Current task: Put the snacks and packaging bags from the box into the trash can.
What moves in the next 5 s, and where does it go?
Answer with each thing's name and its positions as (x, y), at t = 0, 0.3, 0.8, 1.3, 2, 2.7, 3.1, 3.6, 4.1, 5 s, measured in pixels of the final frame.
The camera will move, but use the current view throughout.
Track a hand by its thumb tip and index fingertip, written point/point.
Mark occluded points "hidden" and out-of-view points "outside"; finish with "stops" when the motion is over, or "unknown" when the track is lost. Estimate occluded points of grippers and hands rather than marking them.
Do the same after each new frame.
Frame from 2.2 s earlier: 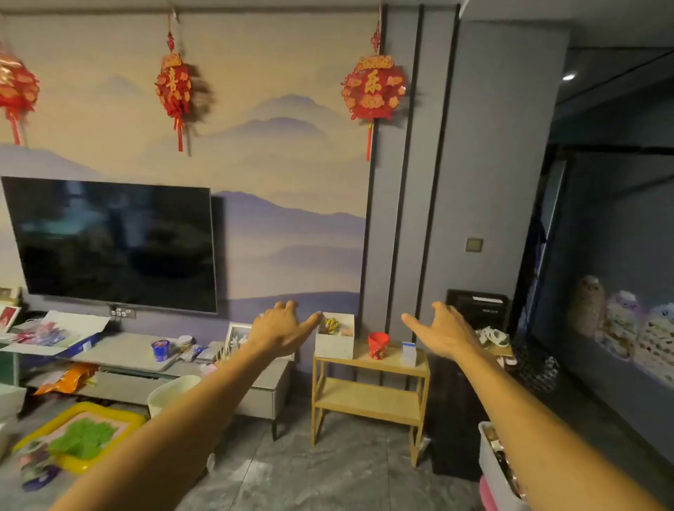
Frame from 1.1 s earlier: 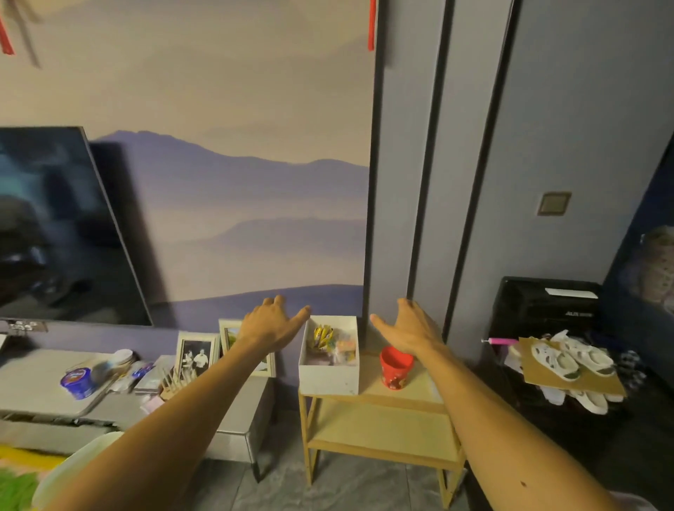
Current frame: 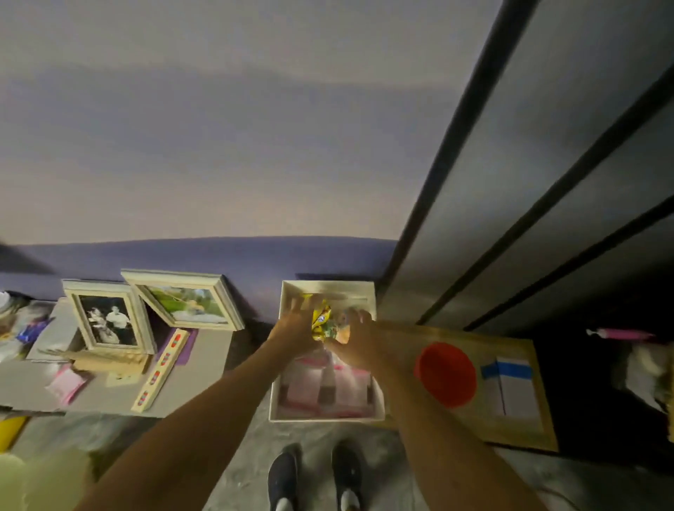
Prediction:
yellow snack wrappers: (319, 319) (318, 314) (319, 308) (255, 285) outside outside outside outside outside outside
clear plastic snack bag: (342, 330) (333, 337) (335, 324) (323, 280) outside outside (0, 505) (32, 507) (45, 491) (45, 491)
left hand: (321, 342)/(322, 302) (324, 329)/(319, 300) (325, 313)/(315, 296) (274, 293)/(247, 284) outside outside outside outside outside outside
right hand: (320, 337)/(350, 310) (323, 355)/(338, 315) (323, 328)/(337, 313) (312, 287)/(322, 266) outside outside outside outside outside outside

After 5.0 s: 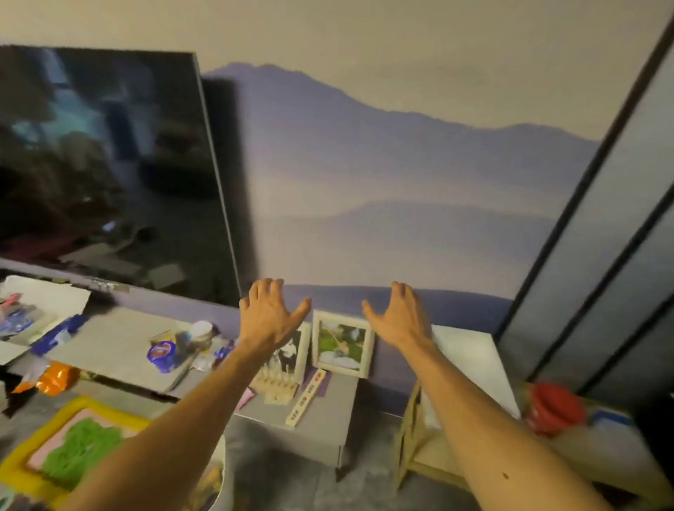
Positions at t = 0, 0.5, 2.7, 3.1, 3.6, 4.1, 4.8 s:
pink and white packet: (455, 392) (455, 392) (426, 294) (308, 337) (155, 406) (129, 427) (175, 486)
pink and white packet: (486, 402) (486, 402) (467, 285) (361, 313) (215, 371) (168, 389) (196, 459)
left hand: (309, 295)/(282, 281) (477, 323)/(442, 307) (442, 296)/(438, 292) (328, 340)/(318, 332) (182, 405)/(144, 396) (149, 420)/(123, 419) (181, 470)/(174, 479)
right hand: (364, 298)/(395, 282) (524, 337)/(549, 333) (457, 292)/(460, 280) (348, 325)/(350, 305) (207, 387)/(210, 359) (164, 403)/(168, 387) (190, 471)/(198, 455)

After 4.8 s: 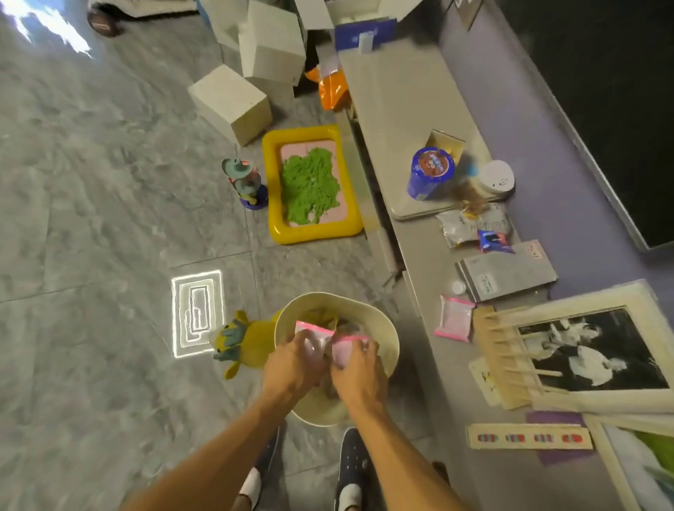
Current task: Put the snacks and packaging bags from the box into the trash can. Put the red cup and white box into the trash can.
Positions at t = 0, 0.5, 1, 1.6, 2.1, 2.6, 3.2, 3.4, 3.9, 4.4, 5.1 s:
pink and white packet: (313, 339) (331, 364) stops
pink and white packet: (348, 349) (353, 391) (353, 391) hidden hidden hidden hidden hidden hidden hidden hidden
left hand: (326, 345)/(316, 339) (333, 335)/(306, 316) outside unknown
right hand: (332, 354)/(353, 340) (344, 342)/(375, 327) (573, 67)/outside unknown

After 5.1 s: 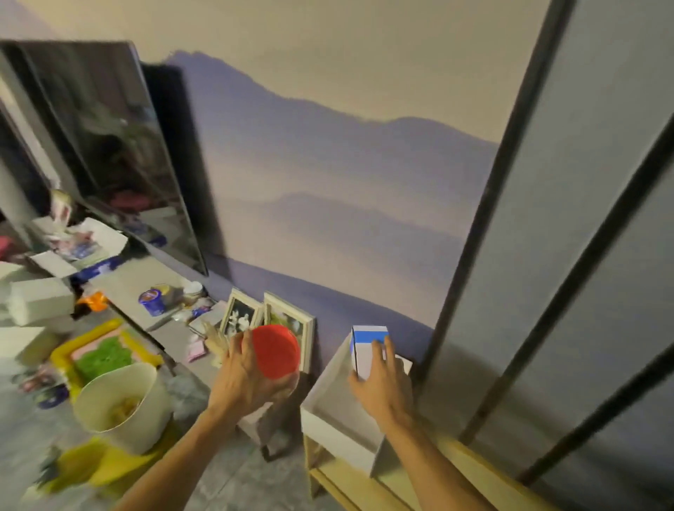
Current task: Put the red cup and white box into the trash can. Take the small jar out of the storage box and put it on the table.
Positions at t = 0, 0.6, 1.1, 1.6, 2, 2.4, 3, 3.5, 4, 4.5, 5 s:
red plastic cup: (274, 352) outside (16, 346) (65, 357) (91, 378) (100, 396) (100, 396) hidden hidden hidden hidden
small white box with blue stripe: (370, 350) (137, 341) (109, 336) (127, 366) (142, 389) (143, 394) (143, 394) hidden hidden hidden hidden
left hand: (303, 378)/(255, 325) (47, 392)/outside (52, 346)/outside (88, 354)/(52, 359) (109, 375)/(79, 379) (93, 362)/(67, 364) (35, 256)/(21, 256) (38, 205)/(38, 196) (128, 228)/(148, 215) (251, 424)/(298, 359) unknown
right hand: (348, 366)/(374, 338) (106, 366)/(134, 330) (82, 347)/(103, 324) (98, 364)/(118, 350) (112, 387)/(134, 370) (107, 369)/(131, 360) (87, 254)/(116, 241) (89, 201)/(129, 187) (177, 246)/(220, 247) outside unknown

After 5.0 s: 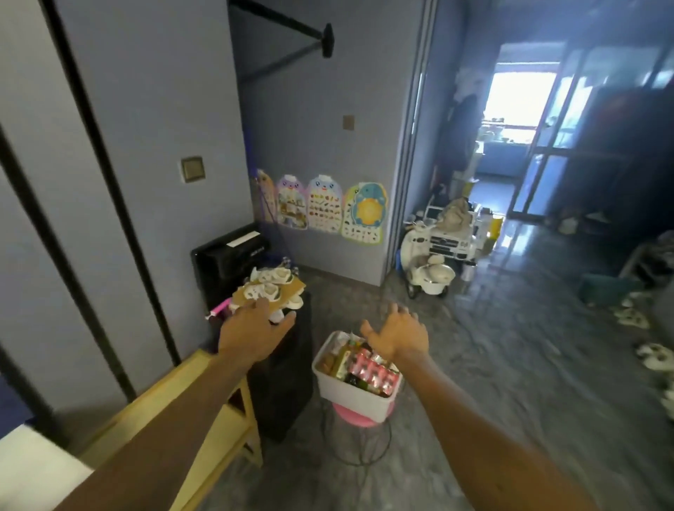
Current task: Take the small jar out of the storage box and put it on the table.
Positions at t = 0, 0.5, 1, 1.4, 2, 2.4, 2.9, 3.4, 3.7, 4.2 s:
pack of small red cans: (374, 373) (374, 373) (374, 373) (372, 369) (369, 378) (347, 349) (252, 319) (171, 340) (170, 355) (176, 379)
left hand: (295, 309)/(266, 299) (352, 295)/(335, 290) (374, 320)/(355, 324) (372, 355)/(356, 350) (365, 368)/(359, 357) (345, 345)/(334, 337) (243, 325)/(228, 318) (160, 348)/(139, 348) (158, 367)/(139, 364) (166, 392)/(147, 390)
right hand: (362, 317)/(393, 305) (382, 311)/(407, 317) (383, 345)/(397, 353) (377, 371)/(392, 368) (385, 387)/(387, 373) (364, 350)/(365, 337) (269, 314)/(269, 300) (188, 332)/(185, 319) (187, 343)/(182, 336) (198, 367)/(187, 358)

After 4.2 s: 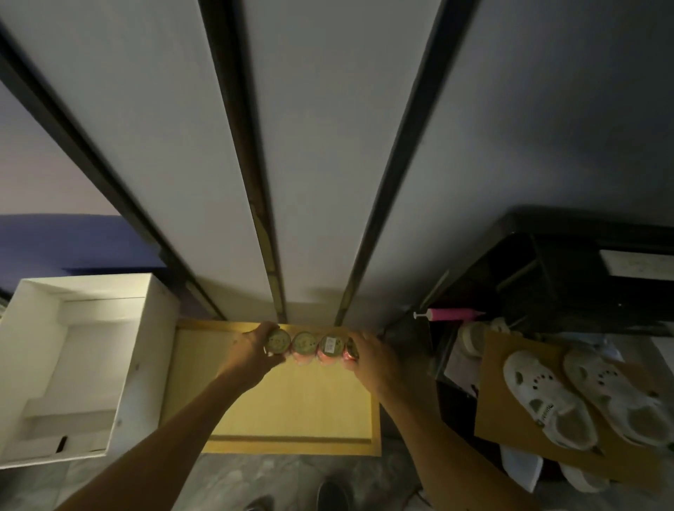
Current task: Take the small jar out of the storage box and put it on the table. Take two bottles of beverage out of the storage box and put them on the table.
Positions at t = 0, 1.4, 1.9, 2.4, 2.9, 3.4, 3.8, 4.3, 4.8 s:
left hand: (286, 359)/(277, 331) (497, 510)/(466, 378) outside outside outside outside outside outside outside
right hand: (343, 362)/(345, 332) outside unknown

